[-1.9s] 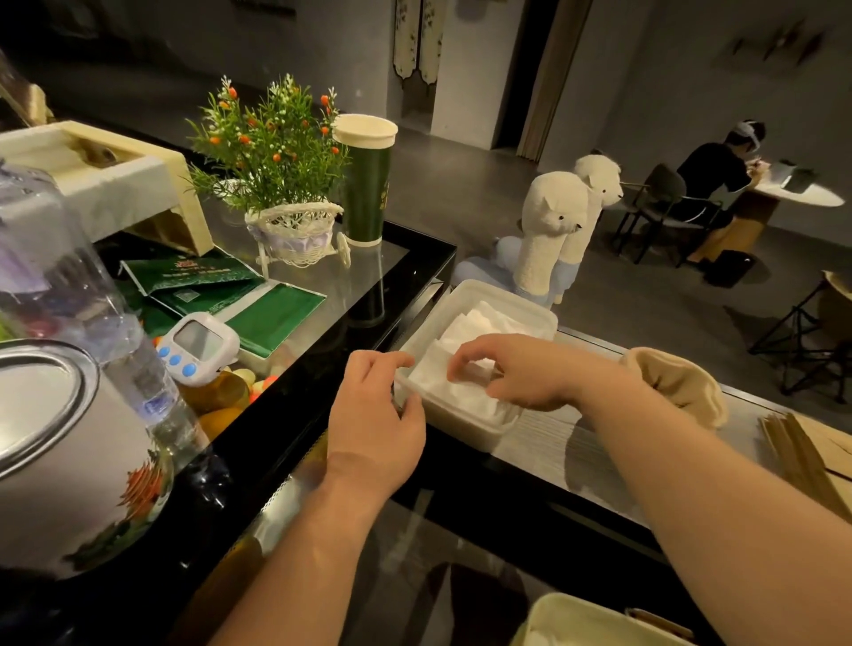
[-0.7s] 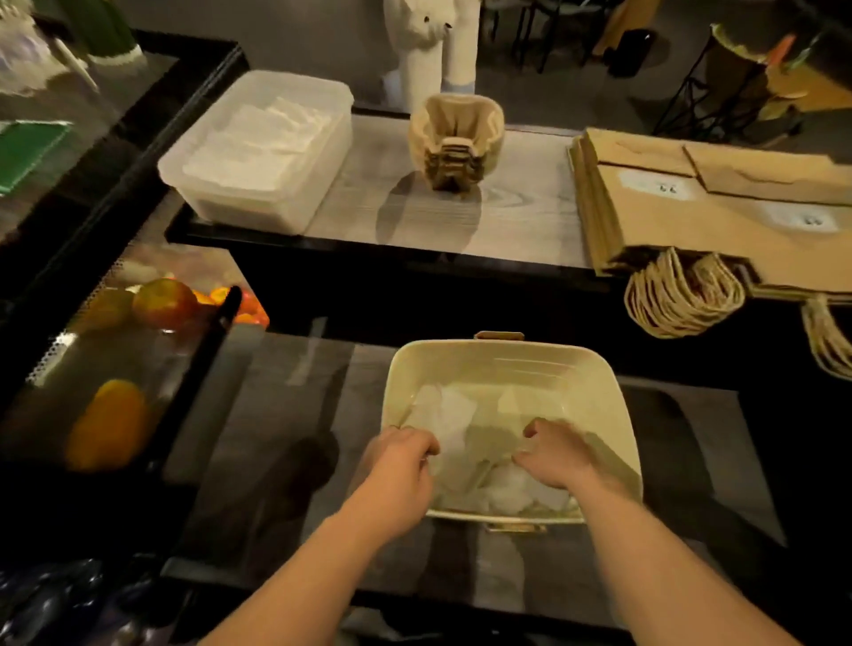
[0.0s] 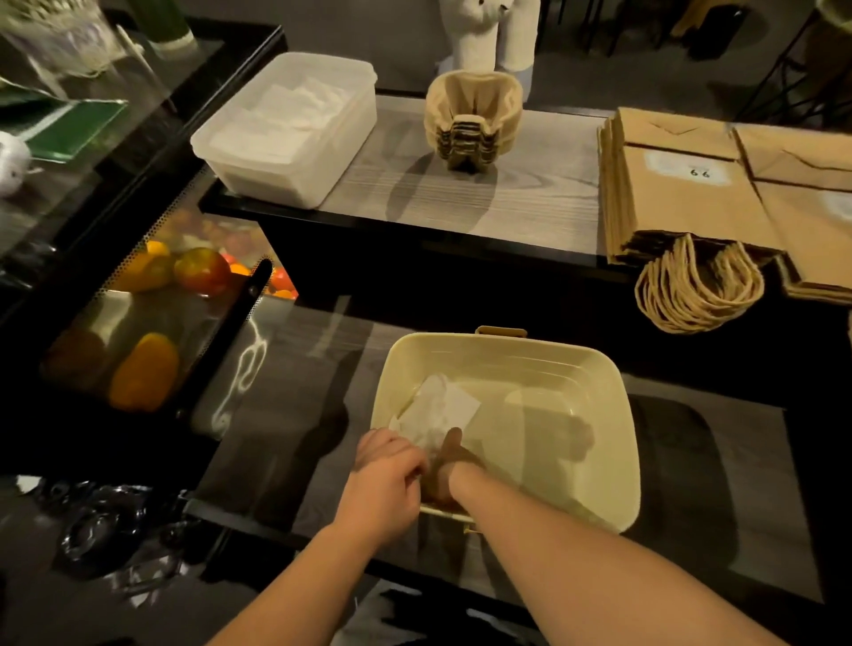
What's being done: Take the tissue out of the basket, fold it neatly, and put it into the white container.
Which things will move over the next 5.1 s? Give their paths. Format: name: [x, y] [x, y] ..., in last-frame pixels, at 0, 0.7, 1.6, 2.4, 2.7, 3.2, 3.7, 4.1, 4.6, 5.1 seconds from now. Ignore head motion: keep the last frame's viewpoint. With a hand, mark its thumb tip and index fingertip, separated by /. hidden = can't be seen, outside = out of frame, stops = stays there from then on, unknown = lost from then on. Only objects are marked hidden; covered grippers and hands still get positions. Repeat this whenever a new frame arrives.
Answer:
bunch of white tissues: hidden hidden [347, 398] [369, 403] [358, 405] [354, 389] [309, 395] [334, 401] [272, 393] [251, 369]
left hand: [409, 484]/[423, 479] [374, 485]/[381, 489] [348, 376]/[404, 379] [359, 408]/[399, 393] [353, 410]/[399, 388] [359, 402]/[370, 363] [339, 392]/[357, 364] [352, 407]/[361, 358] [313, 387]/[353, 362] [265, 383]/[358, 354]
right hand: [418, 465]/[447, 441] [379, 469]/[371, 463] [339, 411]/[385, 361] [462, 352]/[446, 347] [464, 354]/[450, 336] [445, 355]/[454, 336] [472, 323]/[469, 327] [386, 366]/[376, 366] [427, 312]/[458, 300] [404, 341]/[431, 300]

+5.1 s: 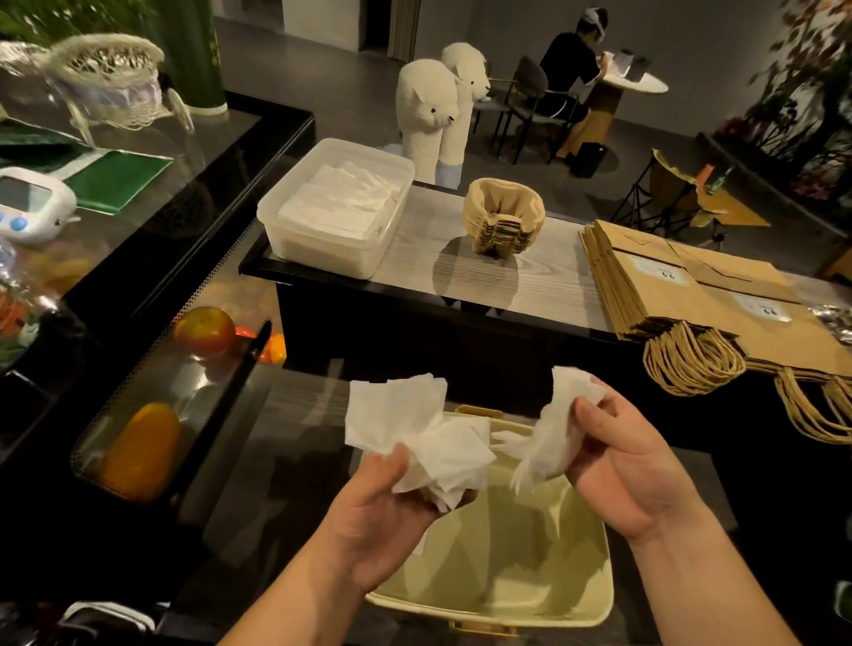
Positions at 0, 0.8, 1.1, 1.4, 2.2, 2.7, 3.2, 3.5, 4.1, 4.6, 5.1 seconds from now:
bunch of white tissues: [426, 440] [442, 449] [449, 457] [465, 455] [501, 442] [453, 460] [471, 481] [464, 464] [469, 495] [502, 451] [523, 448]
left hand: [427, 453]/[452, 421] [410, 415]/[461, 429] [417, 425]/[456, 432] [404, 423]/[440, 425] [471, 471]/[489, 478] [459, 468]/[460, 451] [470, 492]/[477, 478] [451, 484]/[466, 472] [476, 493]/[482, 473] [458, 476]/[485, 460] [489, 491]/[502, 480]
right hand: [573, 410]/[552, 373] [501, 549]/[497, 545] [511, 483]/[496, 474] [532, 453]/[527, 435] [535, 382]/[483, 383] [539, 434]/[527, 421] [442, 434]/[437, 429] [449, 424]/[441, 421] [437, 456]/[452, 468] [553, 380]/[531, 355] [577, 356]/[556, 339]

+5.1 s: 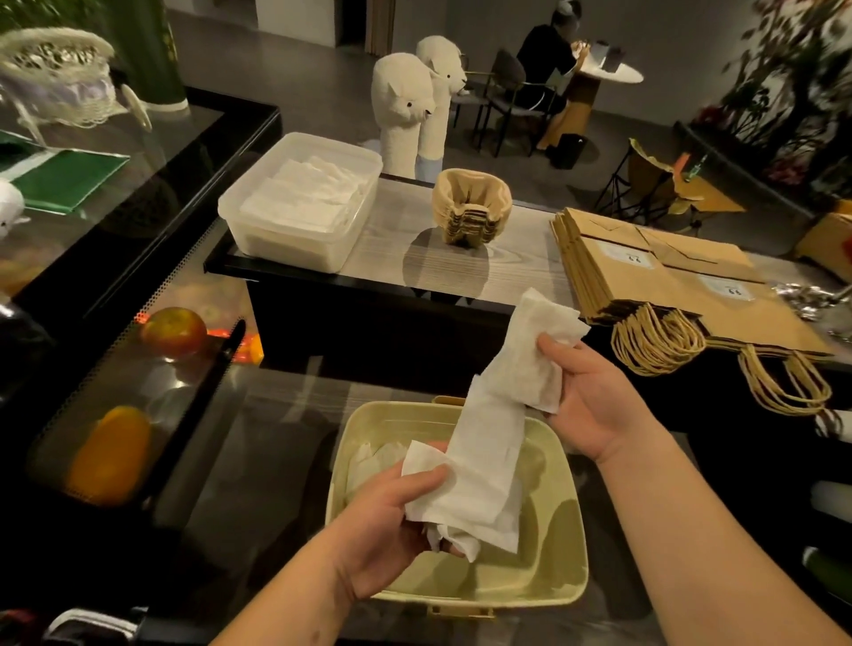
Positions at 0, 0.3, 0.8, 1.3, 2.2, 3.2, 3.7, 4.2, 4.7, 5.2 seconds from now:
bunch of white tissues: [490, 433] [453, 473] [460, 453] [493, 417] [473, 458] [429, 504] [434, 456] [521, 460] [429, 473] [449, 417]
left hand: [455, 475]/[470, 465] [429, 450]/[451, 438] [411, 418]/[424, 394] [406, 431]/[411, 413] [433, 453]/[451, 450] [435, 466]/[417, 429] [402, 442]/[393, 406] [389, 425]/[407, 405] [380, 397]/[449, 427] [370, 427]/[405, 430]
right hand: [540, 340]/[521, 325] [608, 344]/[577, 331] [481, 461]/[470, 424] [526, 408]/[529, 364] [496, 424]/[483, 396] [407, 477]/[414, 450] [453, 440]/[463, 419] [540, 430]/[506, 408] [407, 455]/[405, 443] [462, 373]/[466, 351]

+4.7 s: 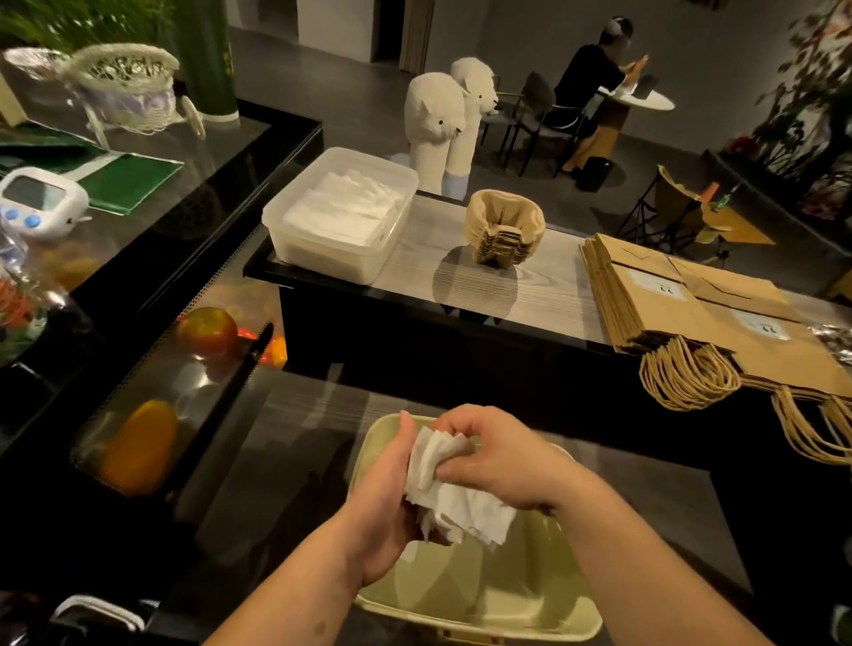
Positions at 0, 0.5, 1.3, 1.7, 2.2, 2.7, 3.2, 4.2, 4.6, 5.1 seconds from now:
bunch of white tissues: [453, 493] [476, 437] [475, 473] [454, 463] [488, 495] [487, 488] [519, 486] [525, 273] stops
left hand: [408, 412]/[474, 447] [397, 441]/[429, 447] [404, 430]/[423, 421] [401, 447]/[428, 435] [423, 444]/[448, 448] [447, 471]/[461, 462] [516, 521]/[526, 468] [507, 292]/[521, 248] [513, 292]/[529, 242] [506, 289]/[528, 240]
right hand: [431, 472]/[430, 460] [492, 394]/[498, 372] [470, 458]/[463, 444] [483, 439]/[477, 421] [503, 468]/[504, 459] [512, 452]/[510, 441] [520, 468]/[529, 438] [537, 281]/[546, 263] [554, 258]/[548, 253] [545, 292]/[551, 255]

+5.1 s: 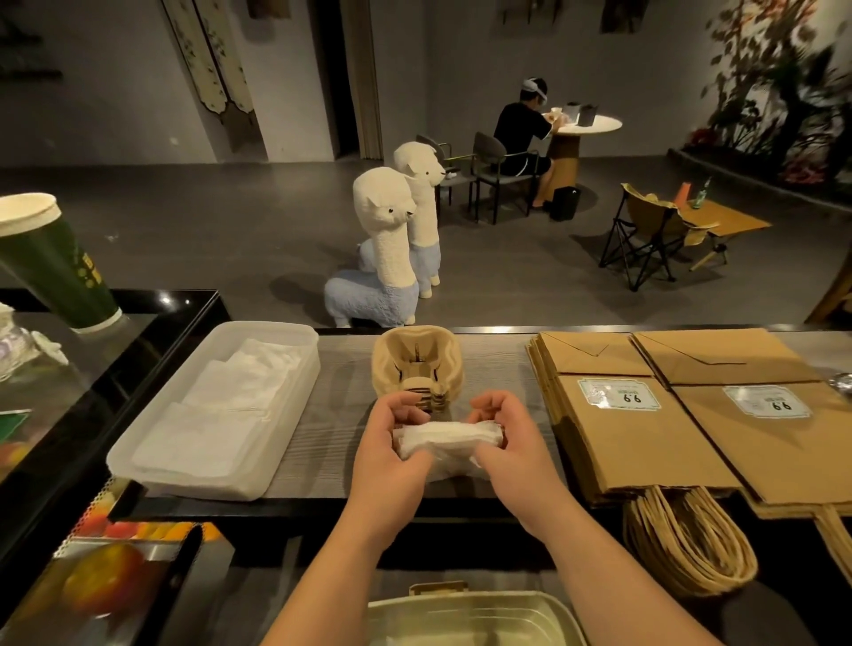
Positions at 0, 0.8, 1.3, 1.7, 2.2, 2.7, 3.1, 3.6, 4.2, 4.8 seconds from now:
bunch of white tissues: [447, 444] [439, 442] [434, 437] [450, 436] [431, 479] [441, 440] [437, 436] [455, 493] [428, 465] [425, 441]
left hand: [424, 461]/[430, 403] [385, 421]/[388, 424] [414, 439]/[407, 420] [316, 417]/[324, 413] [415, 465]/[415, 471] [435, 456]/[422, 390] [415, 447]/[426, 403] [462, 498]/[473, 460] [396, 479]/[396, 437] [392, 447]/[400, 418]
right hand: [475, 450]/[467, 406] [462, 441]/[462, 412] [458, 441]/[457, 421] [482, 450]/[476, 443] [455, 471]/[444, 465] [458, 452]/[459, 410] [466, 438]/[459, 401] [456, 451]/[456, 400] [456, 464]/[450, 423] [440, 439]/[425, 399]

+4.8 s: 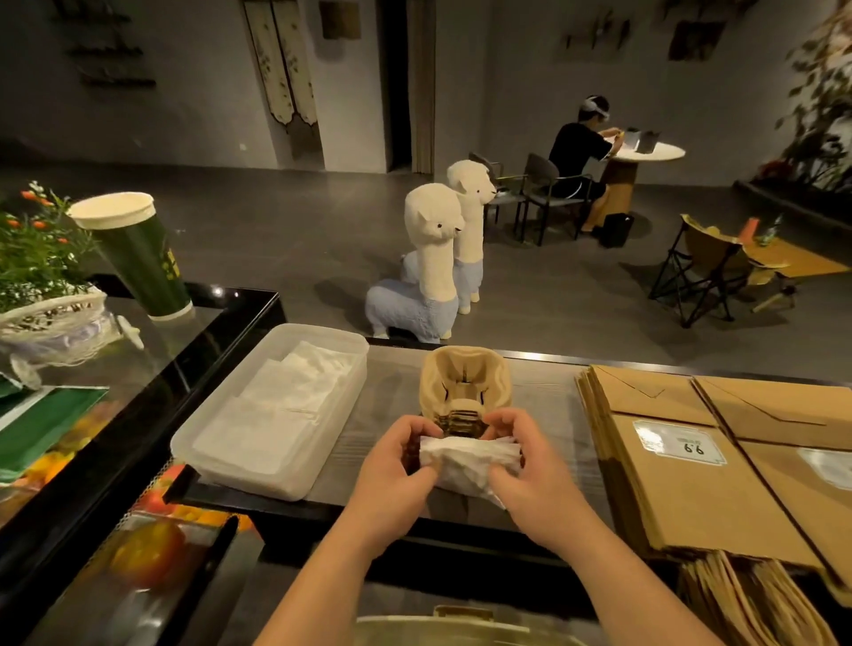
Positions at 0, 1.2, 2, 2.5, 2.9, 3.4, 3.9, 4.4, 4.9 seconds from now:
bunch of white tissues: [469, 465] [304, 350] [305, 358] [302, 353] [311, 366] stops
left hand: [435, 467]/[447, 439] [314, 407]/[322, 393] [312, 407]/[317, 390] [295, 382]/[305, 370] outside outside outside outside outside
right hand: [484, 465]/[475, 423] [342, 332]/[306, 341] [339, 344]/[310, 342] [329, 337]/[303, 327] outside outside outside outside outside

